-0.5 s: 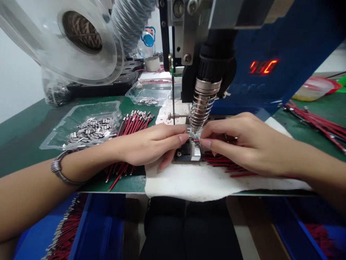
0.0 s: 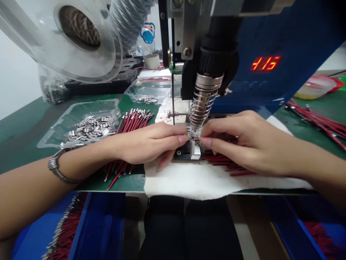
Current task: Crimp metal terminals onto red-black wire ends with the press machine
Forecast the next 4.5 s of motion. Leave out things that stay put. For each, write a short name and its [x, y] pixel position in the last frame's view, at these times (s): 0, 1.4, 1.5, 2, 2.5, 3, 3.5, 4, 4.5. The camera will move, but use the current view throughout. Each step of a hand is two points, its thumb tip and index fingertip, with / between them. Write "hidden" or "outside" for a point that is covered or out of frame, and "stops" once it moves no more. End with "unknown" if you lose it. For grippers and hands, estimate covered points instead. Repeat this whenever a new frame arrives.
left hand: [191, 140]/[183, 155] [191, 144]/[177, 158] [192, 144]/[177, 157] [191, 144]/[178, 158] [191, 145]/[177, 159] [191, 145]/[175, 159] stops
right hand: [201, 141]/[206, 150] [203, 146]/[209, 155] [203, 145]/[208, 154] [204, 143]/[207, 149] [205, 144]/[205, 149] [205, 144]/[209, 152] [205, 151]/[213, 158] [206, 153]/[222, 162] [203, 158]/[220, 166]

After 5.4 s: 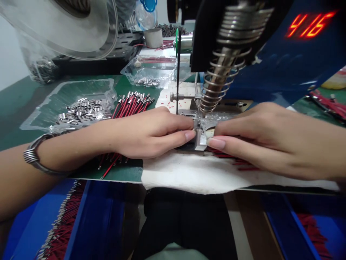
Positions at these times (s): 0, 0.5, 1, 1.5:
red-black wire: hidden [242, 111] [225, 124] [222, 137]
left hand: [195, 137]/[175, 149] [192, 137]/[178, 149] [194, 138]/[183, 149] [195, 139]/[177, 147]
right hand: [209, 146]/[232, 156] [215, 118]/[223, 131] [217, 128]/[222, 143] [213, 142]/[228, 151]

